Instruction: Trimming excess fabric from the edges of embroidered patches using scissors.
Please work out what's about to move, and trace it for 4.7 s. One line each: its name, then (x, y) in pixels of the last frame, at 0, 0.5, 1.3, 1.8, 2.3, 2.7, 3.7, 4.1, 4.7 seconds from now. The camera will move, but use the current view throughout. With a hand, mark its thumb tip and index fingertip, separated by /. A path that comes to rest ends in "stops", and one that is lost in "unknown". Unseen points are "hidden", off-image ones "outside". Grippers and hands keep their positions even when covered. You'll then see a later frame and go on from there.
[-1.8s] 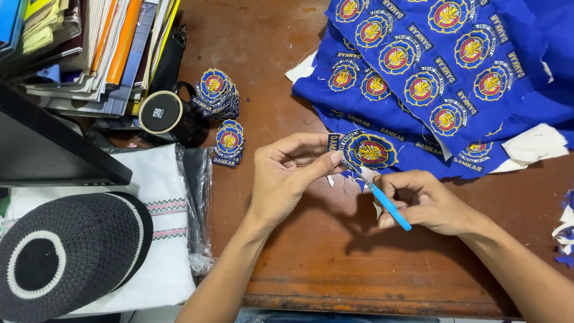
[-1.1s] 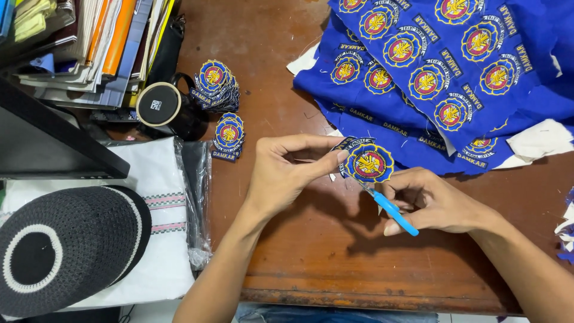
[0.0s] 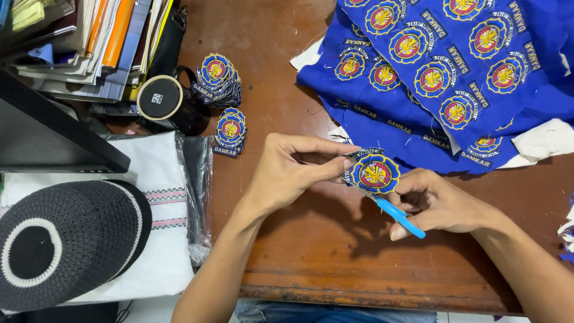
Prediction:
embroidered DAMKAR patch: (370, 171) (370, 172) (371, 167) (366, 149) (360, 136) stops
blue-handled scissors: (393, 211) (393, 211) (392, 207) (394, 204) (390, 195) (387, 192) (388, 191) (388, 189) (393, 191)
left hand: (350, 162)/(356, 147) (349, 161)/(356, 146) (350, 159)/(354, 145) (342, 149)/(341, 132) (337, 145)/(332, 126) (338, 146)/(333, 130) (340, 146)/(334, 130) (337, 145)/(333, 129) (337, 142)/(333, 126)
right hand: (388, 239)/(409, 219) (389, 238)/(412, 216) (388, 234)/(414, 216) (394, 234)/(413, 217) (385, 227)/(417, 208) (383, 223)/(414, 209) (384, 221)/(415, 208) (385, 218)/(415, 209) (388, 222)/(424, 204)

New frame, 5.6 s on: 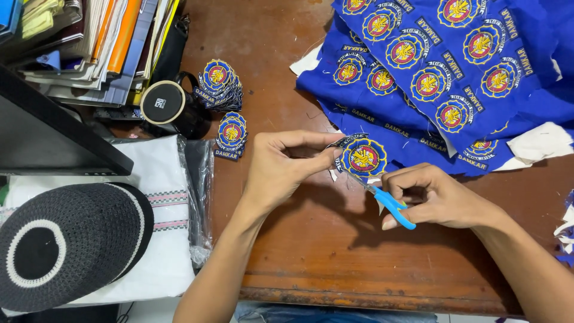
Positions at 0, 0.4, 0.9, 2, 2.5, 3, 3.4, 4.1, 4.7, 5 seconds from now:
embroidered DAMKAR patch: (361, 156) (360, 156) (361, 156) (361, 155) (361, 150) (363, 151) (362, 150) (357, 139) (353, 133) (344, 126)
blue-handled scissors: (386, 199) (386, 199) (386, 202) (386, 198) (389, 199) (388, 197) (387, 197) (388, 194) (385, 193) (384, 181)
left hand: (340, 153)/(342, 136) (340, 152)/(340, 136) (339, 151)/(341, 136) (335, 151)/(340, 135) (336, 148)/(339, 133) (337, 149)/(339, 135) (336, 148)/(339, 135) (334, 144)/(330, 130) (334, 149)/(330, 125) (337, 142)/(334, 131)
right hand: (382, 226)/(418, 208) (383, 226)/(419, 206) (384, 228)/(420, 207) (384, 226)/(418, 211) (384, 227)/(422, 206) (384, 224)/(421, 206) (384, 225)/(419, 209) (384, 221)/(420, 205) (380, 219)/(417, 204) (376, 206)/(390, 205)

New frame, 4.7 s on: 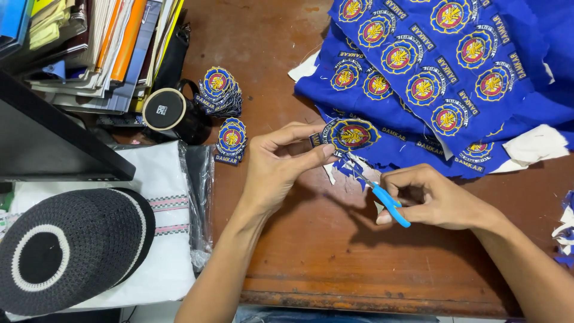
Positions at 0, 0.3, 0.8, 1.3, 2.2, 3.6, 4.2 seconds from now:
embroidered DAMKAR patch: (348, 136) (339, 130) (344, 142) (344, 164) (346, 161) (349, 166) (352, 169)
blue-handled scissors: (382, 195) (380, 183) (385, 184) (383, 186) (385, 189) (389, 193) (390, 195)
left hand: (330, 153)/(326, 129) (332, 145)/(330, 135) (351, 154)/(342, 143) (357, 159)/(350, 153) (353, 159)/(347, 146) (362, 167)/(354, 146) (365, 170)/(357, 147)
right hand: (377, 221)/(413, 206) (373, 208)/(387, 207) (371, 209)/(381, 205) (372, 213)/(386, 208) (380, 216)/(384, 209) (375, 221)/(384, 210) (378, 223)/(387, 211)

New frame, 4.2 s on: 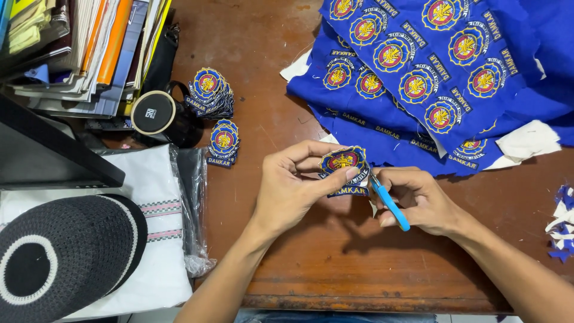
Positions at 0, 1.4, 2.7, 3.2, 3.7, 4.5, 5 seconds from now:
right hand: (373, 225)/(381, 211) (377, 225)/(385, 213) (375, 228)/(384, 213) (376, 219)/(380, 211) (369, 217)/(374, 204) (378, 231)/(371, 211) (369, 225)/(367, 208)

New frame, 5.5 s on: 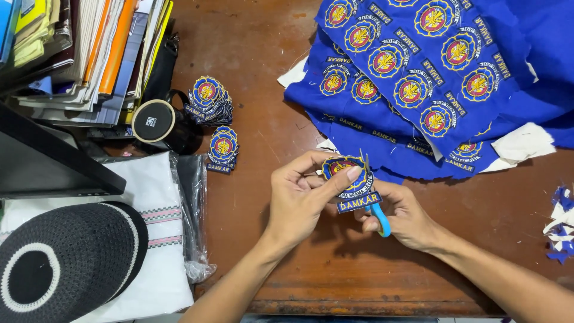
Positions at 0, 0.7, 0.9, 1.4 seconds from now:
right hand: (361, 225)/(358, 207) (358, 215)/(356, 203) (363, 223)/(356, 198) (358, 212)/(366, 209)

